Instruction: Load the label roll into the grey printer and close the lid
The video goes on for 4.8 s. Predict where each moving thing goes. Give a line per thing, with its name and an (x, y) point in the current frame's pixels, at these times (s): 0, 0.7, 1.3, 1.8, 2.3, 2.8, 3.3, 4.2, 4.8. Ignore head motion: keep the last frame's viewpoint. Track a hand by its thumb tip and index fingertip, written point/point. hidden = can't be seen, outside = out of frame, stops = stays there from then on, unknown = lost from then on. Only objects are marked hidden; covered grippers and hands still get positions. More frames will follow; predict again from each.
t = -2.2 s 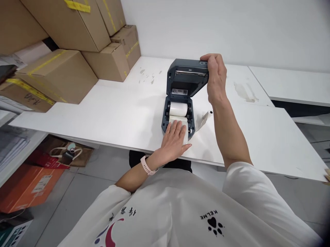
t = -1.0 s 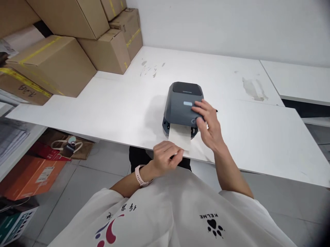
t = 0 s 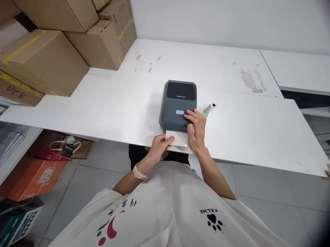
grey label printer lid: (180, 106) (179, 106) (179, 106) (189, 61) (188, 52) stops
wide white label roll: hidden hidden hidden (177, 104) (175, 102) (218, 78) (208, 90) stops
small narrow label roll: (211, 107) (211, 107) (211, 107) (211, 107) (211, 107) (211, 107) (211, 107) (176, 99) (174, 107)
left hand: (174, 138)/(168, 146) (158, 122)/(159, 113) (161, 124)/(158, 112) (164, 107)/(161, 100) (164, 107)/(164, 102) stops
right hand: (190, 126)/(183, 117) (187, 129)/(192, 113) (192, 131)/(198, 116) (206, 62)/(225, 32) (171, 108)/(170, 95) (211, 86)/(214, 60) (203, 90)/(210, 79) (177, 103)/(171, 96) (174, 124)/(170, 118)

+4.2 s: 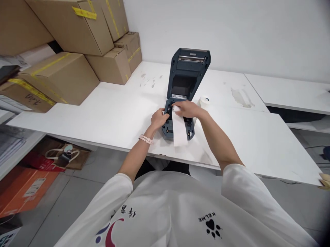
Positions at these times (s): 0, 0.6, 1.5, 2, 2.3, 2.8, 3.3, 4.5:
grey label printer lid: (188, 73) (188, 73) (188, 73) (188, 73) (189, 73) (181, 115) (181, 116) (184, 107)
small narrow label roll: (177, 109) (177, 115) (178, 117) (208, 121) stops
left hand: (167, 116)/(167, 112) (168, 116)/(167, 111) (173, 114)/(168, 110) (176, 133)/(164, 118) (176, 136)/(164, 119) unknown
right hand: (178, 113)/(173, 107) (176, 130)/(172, 126) (170, 147)/(172, 131) (212, 88)/(216, 76) (225, 54)/(207, 51) (190, 127)/(185, 117) (191, 127)/(184, 119) (195, 124)/(201, 104)

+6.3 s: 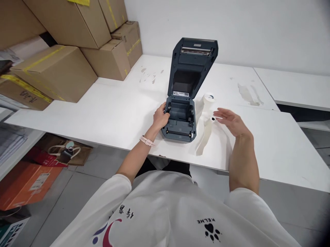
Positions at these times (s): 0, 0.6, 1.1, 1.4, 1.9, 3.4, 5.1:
grey label printer lid: (191, 67) (191, 67) (191, 67) (191, 67) (191, 67) (191, 68) (182, 114)
wide white label roll: (208, 101) (189, 106) (179, 109) (177, 112) stops

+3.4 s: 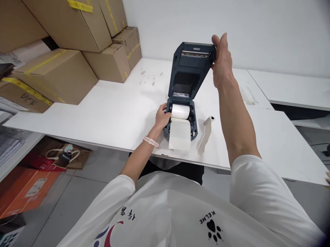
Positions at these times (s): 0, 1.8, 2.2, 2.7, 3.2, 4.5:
grey label printer lid: (191, 69) (183, 114) (184, 113) (183, 114) (183, 116) (192, 77)
left hand: (170, 114)/(169, 103) (173, 120)/(173, 115) (176, 119)/(172, 112) (179, 144)/(173, 151) (165, 134)/(165, 142) (170, 112)/(165, 102)
right hand: (223, 34)/(211, 36) (191, 125)/(192, 116) (191, 126)/(193, 115) (191, 127)/(194, 116) (185, 118)/(199, 101) (205, 85)/(221, 66)

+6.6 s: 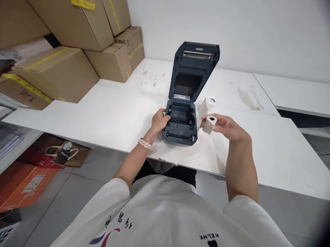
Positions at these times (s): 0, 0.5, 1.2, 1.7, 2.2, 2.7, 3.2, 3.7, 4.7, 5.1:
grey label printer lid: (193, 71) (193, 71) (193, 71) (193, 71) (193, 71) (193, 71) (193, 71) (194, 71) (183, 118) (183, 118)
small narrow label roll: (210, 123) (178, 114) (178, 117) stops
left hand: (168, 117)/(168, 111) (168, 117)/(168, 111) (169, 117)/(168, 111) (172, 116)/(168, 110) (174, 115)/(168, 111) (174, 115)/(168, 111) (174, 127)/(164, 116) (173, 133)/(163, 120) (167, 136)/(167, 142) (179, 142)/(175, 153)
right hand: (207, 125)/(198, 118) (177, 116)/(174, 111) (171, 143)/(173, 130) (175, 142)/(173, 130) (174, 141)/(173, 130) (174, 142)/(173, 130) (174, 146)/(174, 132) (241, 43)/(206, 56) (193, 125)/(185, 118) (191, 127)/(183, 124)

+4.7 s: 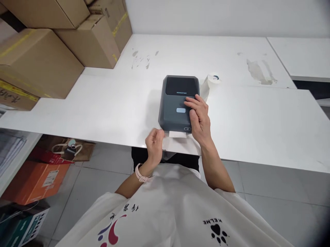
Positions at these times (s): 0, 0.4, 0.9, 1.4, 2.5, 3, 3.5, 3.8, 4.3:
grey label printer lid: (180, 103) (180, 104) (182, 97) (190, 43) (190, 37) stops
wide white label roll: (213, 82) (213, 82) (213, 82) (213, 82) (213, 82) (215, 83) (193, 90) (177, 95) (174, 99)
small narrow label roll: (177, 103) (177, 103) (177, 103) (177, 103) hidden (221, 102) stops
left hand: (164, 126)/(165, 132) (178, 131)/(174, 143) (148, 116)/(158, 128) (170, 105)/(162, 87) (164, 105)/(162, 86) stops
right hand: (193, 110)/(183, 103) (190, 113)/(180, 110) (191, 124)/(196, 100) (208, 15)/outside unknown

